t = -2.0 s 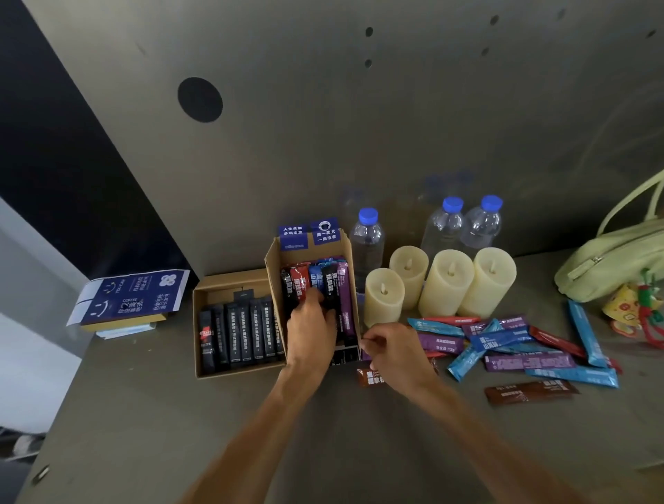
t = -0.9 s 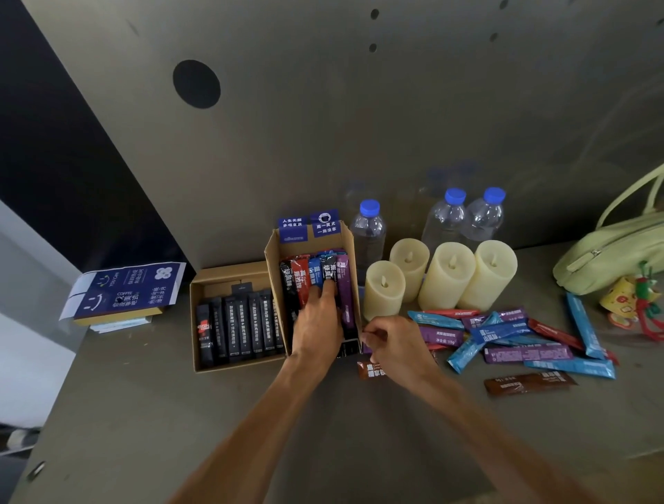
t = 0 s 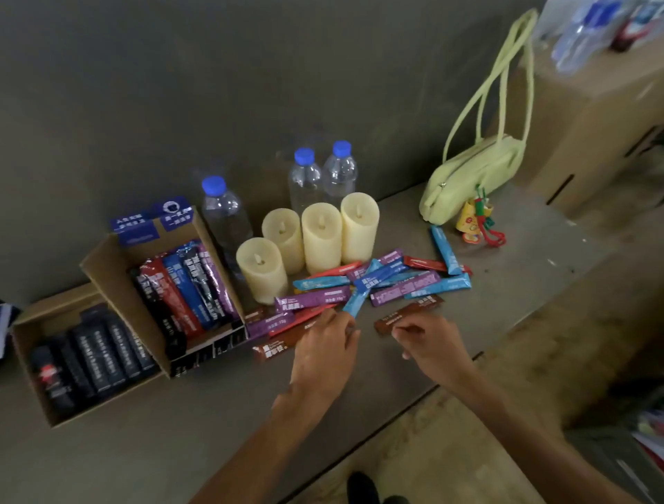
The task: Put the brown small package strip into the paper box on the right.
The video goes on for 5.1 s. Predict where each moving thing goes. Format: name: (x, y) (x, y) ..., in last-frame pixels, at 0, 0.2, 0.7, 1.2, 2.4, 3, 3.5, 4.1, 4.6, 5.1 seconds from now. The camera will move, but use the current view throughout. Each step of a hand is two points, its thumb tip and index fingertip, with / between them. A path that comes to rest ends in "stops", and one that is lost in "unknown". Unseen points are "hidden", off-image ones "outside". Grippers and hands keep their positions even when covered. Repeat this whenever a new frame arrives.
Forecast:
brown strip packet: (408, 313) (408, 313) (418, 306) (376, 297) (159, 297) (155, 291) (156, 300) stops
brown strip packet: (280, 344) (280, 344) (280, 344) (280, 344) (280, 344) (280, 344) (280, 344) (285, 342) (280, 364) (227, 346)
left hand: (359, 326)/(354, 324) (402, 325)/(393, 315) (409, 324)/(399, 311) (361, 320)/(363, 320) (137, 336)/(137, 338) (141, 333)/(138, 338) (179, 368)/(176, 384) (268, 369)/(274, 338) (262, 384)/(272, 359) (220, 349)/(225, 353)
right hand: (395, 330)/(394, 336) (428, 329)/(426, 333) (428, 306)/(428, 316) (382, 292)/(379, 303) (173, 313)/(177, 308) (168, 315)/(183, 315) (194, 337)/(210, 347) (306, 343)/(300, 326) (312, 350)/(316, 346) (267, 355)/(265, 351)

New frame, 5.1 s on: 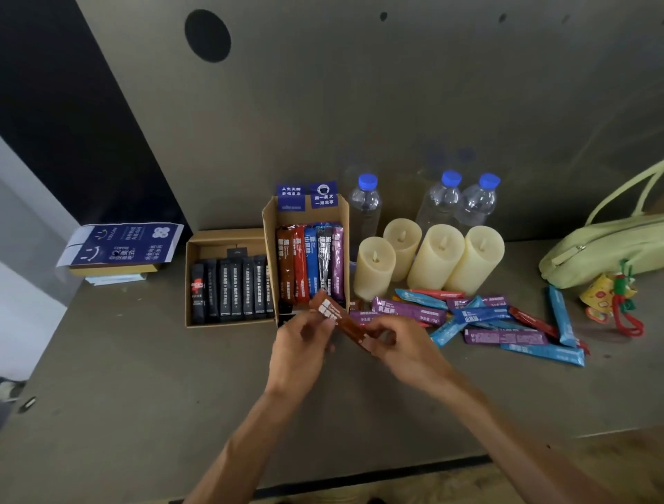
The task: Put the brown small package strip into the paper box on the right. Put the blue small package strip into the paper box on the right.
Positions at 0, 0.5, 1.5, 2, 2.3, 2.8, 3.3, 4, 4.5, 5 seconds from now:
brown strip packet: (340, 318) (316, 281) (305, 254) (308, 251) (309, 252) (309, 261) stops
dark blue strip packet: (481, 314) (481, 314) (481, 314) (481, 314) (481, 314) (481, 314) (481, 314) (485, 295) (432, 273) (313, 262)
left hand: (328, 319)/(330, 324) (325, 306)/(325, 308) (302, 290)/(300, 274) (307, 299)/(312, 276) (308, 298)/(312, 274) (327, 305)/(331, 287) (439, 319)/(434, 307) (477, 288)/(477, 287) (432, 254)/(435, 254) (316, 269)/(315, 276)
right hand: (361, 341)/(361, 337) (330, 317)/(333, 316) (342, 302)/(352, 305) (343, 301)/(353, 305) (342, 301)/(352, 305) (363, 322)/(367, 330) (463, 344)/(460, 351) (513, 323)/(525, 299) (434, 309)/(436, 317) (348, 295)/(340, 289)

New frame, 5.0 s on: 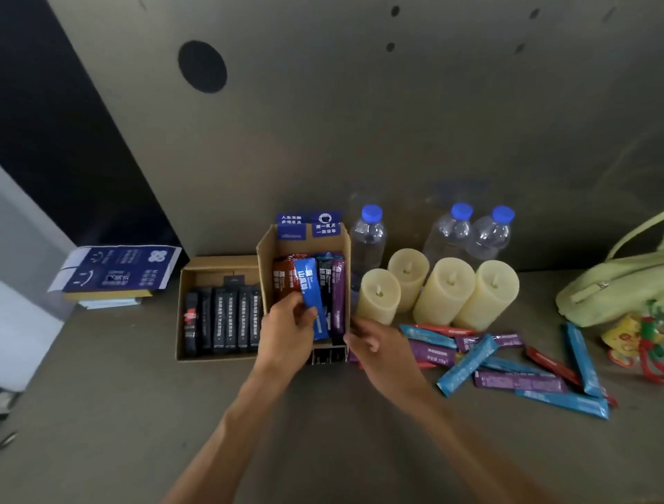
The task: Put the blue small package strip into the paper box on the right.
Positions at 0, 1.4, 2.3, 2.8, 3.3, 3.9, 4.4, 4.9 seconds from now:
dark blue strip packet: (310, 298) (336, 291) stops
light blue strip packet: (467, 365) (467, 365) (470, 362) (469, 373) (421, 349) (342, 318) (279, 307) (274, 304)
left hand: (313, 306)/(313, 314) (320, 339)/(331, 292) (453, 388)/(444, 376) (441, 380)/(436, 363) (375, 328)/(374, 316) (314, 358)/(318, 353) (263, 334)/(267, 324) (263, 337)/(264, 325)
right hand: (347, 336)/(338, 329) (343, 333)/(338, 327) (501, 389)/(488, 392) (502, 376)/(499, 375) (447, 380)/(441, 365) (337, 335)/(339, 346) (289, 324)/(293, 318) (281, 321)/(287, 321)

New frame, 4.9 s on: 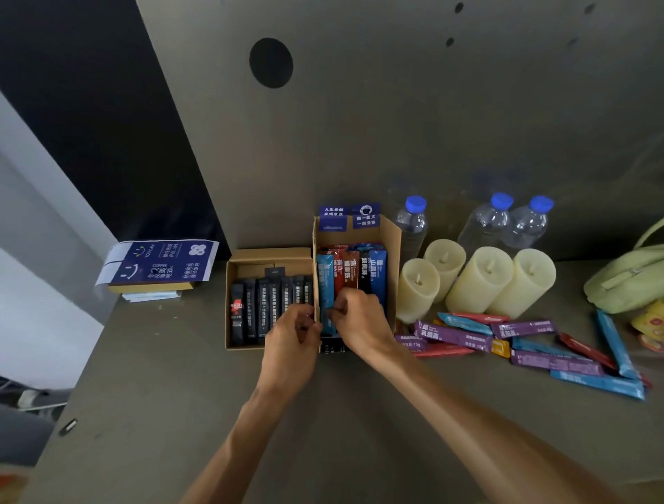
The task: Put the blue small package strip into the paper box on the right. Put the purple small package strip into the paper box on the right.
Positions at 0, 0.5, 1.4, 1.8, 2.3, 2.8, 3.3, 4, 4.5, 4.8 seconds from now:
purple strip packet: (453, 336) (453, 336) (480, 344) (412, 326) (366, 284) (367, 277) (367, 274) (366, 284) stops
light blue strip packet: (465, 323) (465, 323) (465, 323) (465, 323) (465, 323) (465, 323) (465, 323) (465, 323) (484, 332) (445, 329)
left hand: (316, 323)/(316, 312) (421, 373)/(429, 358) (447, 374)/(444, 349) (405, 330)/(408, 334) (355, 305)/(356, 292) (365, 306)/(359, 282) (363, 313)/(365, 266) (452, 338)/(444, 348) (475, 323)/(474, 325) (444, 314)/(441, 307)
right hand: (329, 309)/(335, 309) (472, 354)/(468, 352) (491, 376)/(490, 368) (425, 358)/(422, 361) (392, 328)/(384, 314) (394, 326)/(385, 311) (392, 326)/(385, 311) (507, 369)/(501, 366) (499, 348)/(494, 326) (455, 352)/(458, 356)

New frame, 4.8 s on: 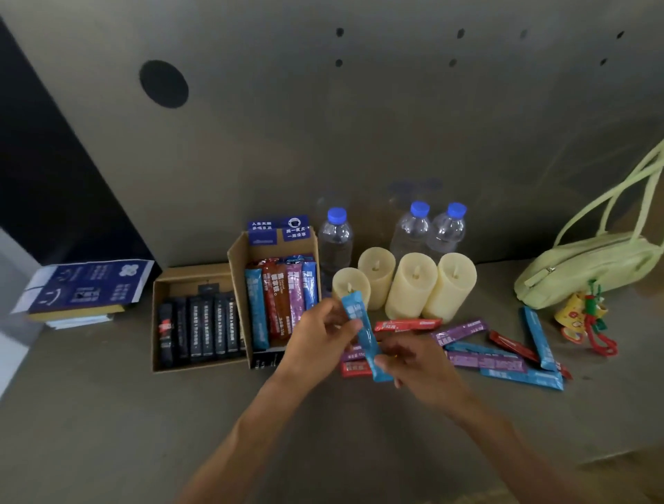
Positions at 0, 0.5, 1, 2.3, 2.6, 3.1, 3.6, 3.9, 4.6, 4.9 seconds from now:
light blue strip packet: (366, 336) (308, 332) (272, 302) (266, 303) stops
purple strip packet: (353, 353) (353, 353) (353, 353) (353, 353) (353, 353) (338, 358) (328, 385) (310, 356) (284, 314) (282, 296)
left hand: (360, 322)/(358, 315) (312, 331)/(310, 333) (253, 321)/(234, 318) (248, 363)/(233, 346) (277, 401)/(283, 397) (336, 393)/(331, 352) (320, 428)/(324, 405) (307, 369)/(306, 366) (281, 326)/(287, 327) (282, 317)/(280, 308)
right hand: (376, 358)/(377, 362) (315, 357)/(316, 364) (275, 320)/(280, 317) (278, 334)/(278, 335) (344, 381)/(344, 383) (358, 358)/(354, 349) (354, 380)/(350, 375) (335, 372)/(337, 366) (326, 336)/(331, 328) (321, 334)/(321, 333)

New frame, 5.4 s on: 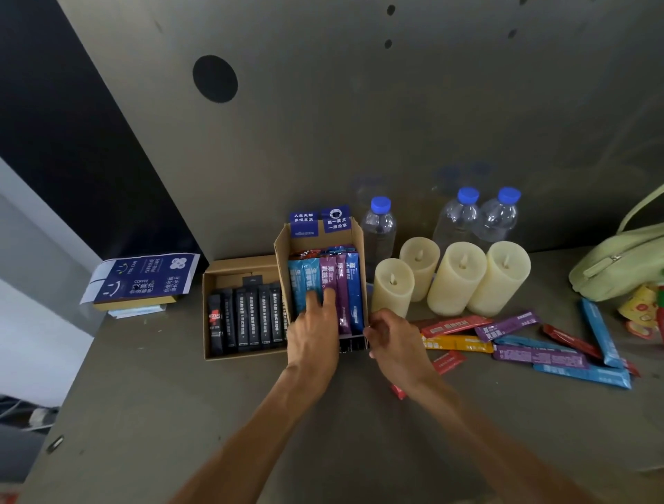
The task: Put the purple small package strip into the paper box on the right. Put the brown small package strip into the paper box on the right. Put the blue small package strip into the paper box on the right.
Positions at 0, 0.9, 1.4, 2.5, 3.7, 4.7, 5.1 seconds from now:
brown strip packet: hidden (377, 332) (366, 366) (337, 313) (351, 272) (351, 296) (351, 296)
left hand: (327, 321)/(327, 293) (352, 353)/(352, 343) (347, 391)/(348, 383) (341, 342)/(346, 348) (345, 328)/(349, 276) (549, 388)/(569, 348) (564, 376)/(580, 344)
right hand: (366, 327)/(365, 323) (397, 335)/(389, 329) (407, 365)/(397, 365) (359, 354)/(359, 351) (374, 321)/(361, 333) (629, 358)/(623, 357) (611, 343)/(614, 339)

